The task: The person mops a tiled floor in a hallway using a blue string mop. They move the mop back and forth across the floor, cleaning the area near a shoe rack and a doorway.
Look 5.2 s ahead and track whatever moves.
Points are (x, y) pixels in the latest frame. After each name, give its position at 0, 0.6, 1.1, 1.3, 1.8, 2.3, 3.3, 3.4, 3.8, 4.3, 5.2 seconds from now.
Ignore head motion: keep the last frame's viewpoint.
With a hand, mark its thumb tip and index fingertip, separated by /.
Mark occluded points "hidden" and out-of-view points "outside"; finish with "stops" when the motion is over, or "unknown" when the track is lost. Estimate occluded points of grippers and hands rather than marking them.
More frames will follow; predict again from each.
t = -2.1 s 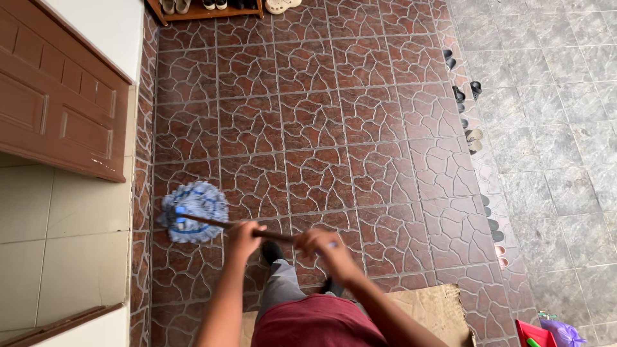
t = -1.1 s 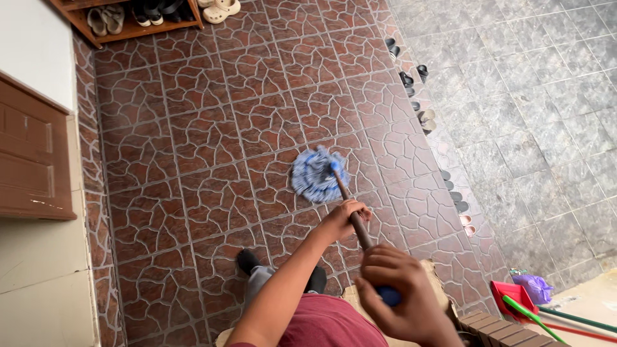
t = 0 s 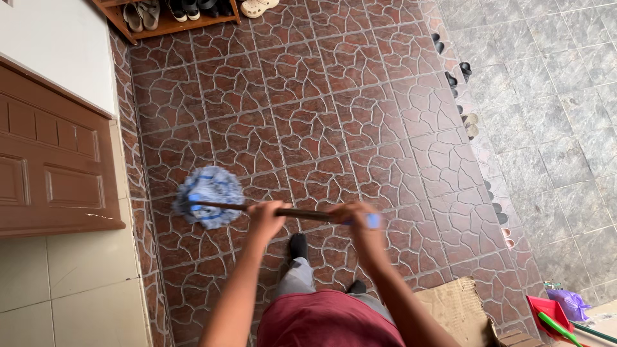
blue string mop with brown handle: (206, 201) (220, 151) (358, 102) (370, 97) (312, 120) (207, 152) (303, 106) (326, 100) (334, 97) (271, 125) (235, 122)
left hand: (289, 206)/(279, 216) (329, 179)/(331, 181) (388, 170)/(388, 171) (389, 175)/(380, 172) (388, 182)/(380, 182) (298, 179)/(293, 179) (371, 165)/(367, 170) (376, 162)/(373, 166) (381, 171)/(369, 170) (353, 176)/(347, 175) (324, 171)/(327, 173)
right hand: (350, 208)/(340, 219) (397, 184)/(398, 189) (378, 200)/(374, 204) (368, 203)/(371, 213) (517, 206)/(483, 226) (386, 151)/(373, 174) (422, 167)/(414, 196) (396, 176)/(391, 178) (402, 172)/(400, 195) (494, 158)/(454, 182) (412, 152)/(403, 176)

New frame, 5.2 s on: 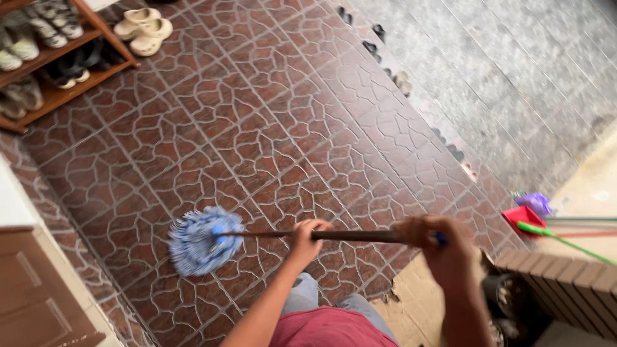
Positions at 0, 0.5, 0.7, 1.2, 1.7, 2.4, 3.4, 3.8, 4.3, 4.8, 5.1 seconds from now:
blue string mop with brown handle: (215, 234) (357, 139) (363, 130) (311, 165) (198, 247) (346, 157) (437, 201) (389, 316) outside (455, 276) (483, 229)
left hand: (325, 226)/(328, 226) (380, 191)/(378, 190) (376, 193)/(367, 191) (381, 211)/(374, 207) (288, 235)/(288, 232) (404, 200)/(407, 202) (487, 195)/(475, 191) (425, 248)/(415, 255) (377, 295)/(379, 294) (492, 255)/(490, 258) (484, 253)/(472, 253)
right hand: (438, 215)/(437, 243) (397, 258)/(402, 262) (378, 263)/(390, 261) (561, 248)/(514, 263) (372, 187)/(371, 204) (537, 236)/(510, 231) outside (536, 198)/(526, 218) (516, 285)/(518, 309) outside outside

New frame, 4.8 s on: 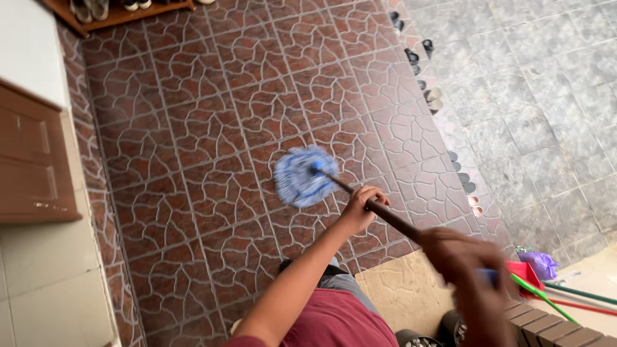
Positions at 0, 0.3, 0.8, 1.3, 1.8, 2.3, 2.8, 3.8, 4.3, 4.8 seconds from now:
blue string mop with brown handle: (314, 171) (366, 150) (317, 195) (204, 267) (207, 278) (397, 225) (446, 233) (184, 327) outside (299, 282)
left hand: (384, 200)/(383, 204) (387, 207)/(378, 206) (396, 230)/(392, 221) (299, 249)/(295, 250) (307, 256)/(306, 257) (449, 256)/(449, 260) (493, 274)/(480, 272) (287, 291)/(282, 291) (267, 297)/(270, 299) (391, 283)/(394, 282)
right hand: (446, 251)/(456, 280) (369, 278)/(381, 281) (563, 275)/(529, 295) (407, 228)/(380, 246) (398, 268)/(407, 288) outside outside (376, 297)/(367, 310) (346, 330)/(336, 344) outside

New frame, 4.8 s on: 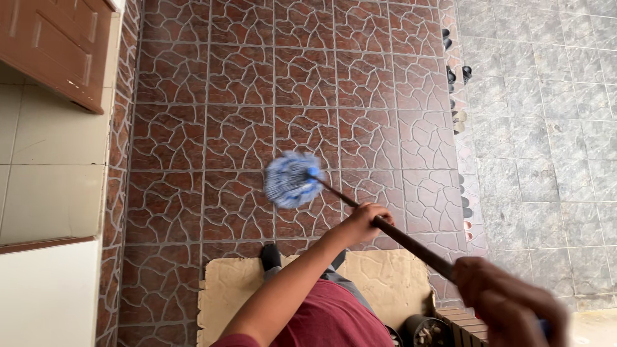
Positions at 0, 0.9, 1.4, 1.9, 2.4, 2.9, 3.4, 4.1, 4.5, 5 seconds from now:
blue string mop with brown handle: (308, 175) (325, 186) (203, 202) (72, 214) (50, 303) outside (48, 247) (66, 180) (67, 269) outside
left hand: (385, 224)/(389, 222) (412, 228)/(405, 225) (311, 201)/(309, 206) (189, 213)/(182, 222) (175, 233)/(171, 247) (167, 273)/(170, 271) (178, 193)/(180, 191) (187, 169)/(184, 176) (188, 205)/(183, 212) (165, 270)/(173, 269)
right hand: (484, 293)/(488, 294) (565, 288)/(559, 307) (419, 214)/(419, 234) (178, 282)/(187, 285) (153, 213)/(169, 232) (147, 234)/(161, 243) (148, 202)/(166, 227) (162, 186)/(160, 196) (169, 144)/(177, 163) (121, 233)/(132, 241)

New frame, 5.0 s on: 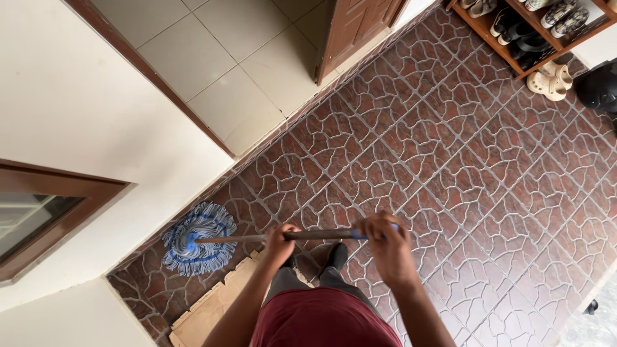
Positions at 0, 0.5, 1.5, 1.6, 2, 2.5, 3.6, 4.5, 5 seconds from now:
blue string mop with brown handle: (197, 241) (296, 152) (301, 168) (277, 189) (178, 255) (226, 218) (209, 230) (110, 288) (219, 180)
left hand: (295, 227)/(298, 230) (377, 195)/(380, 196) (386, 224)/(378, 222) (374, 231)/(365, 230) (282, 238)/(284, 239) (332, 223)/(336, 228) (324, 228)/(316, 233) (238, 247)/(236, 247) (303, 198)/(301, 204)
right hand: (376, 219)/(382, 235) (488, 253)/(481, 277) (580, 291)/(543, 304) (565, 273)/(529, 290) (370, 231)/(367, 257) (446, 263)/(446, 295) (417, 246)/(400, 255) (262, 264)/(262, 276) (293, 301)/(312, 316)

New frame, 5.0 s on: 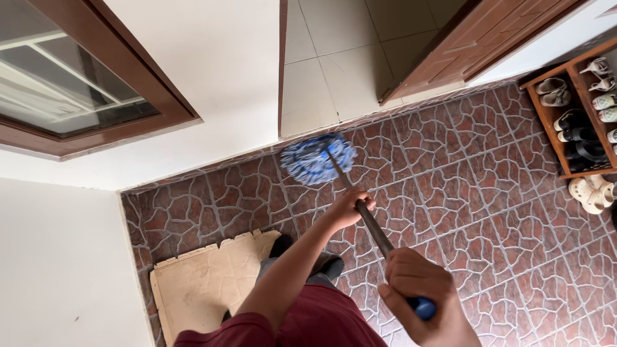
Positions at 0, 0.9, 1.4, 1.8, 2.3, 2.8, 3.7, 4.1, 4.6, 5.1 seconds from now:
blue string mop with brown handle: (325, 153) (181, 217) (147, 218) (284, 172) (349, 161) (272, 174) (169, 171) (267, 136) (253, 158) (135, 190)
left hand: (376, 202)/(369, 208) (289, 233)/(285, 233) (251, 225)/(244, 230) (356, 213)/(349, 217) (388, 225)/(380, 224) (354, 219)/(349, 219) (275, 201)/(277, 206) (322, 193)/(320, 196) (344, 212)/(336, 214) (234, 197)/(230, 198)
right hand: (387, 284)/(403, 305) (367, 243)/(363, 253) (299, 242)/(293, 249) (422, 299)/(426, 314) (427, 312)/(428, 305) (477, 266)/(468, 281) (338, 230)/(329, 228) (295, 257)/(298, 258) (446, 253)/(427, 262) (288, 177)/(284, 194)

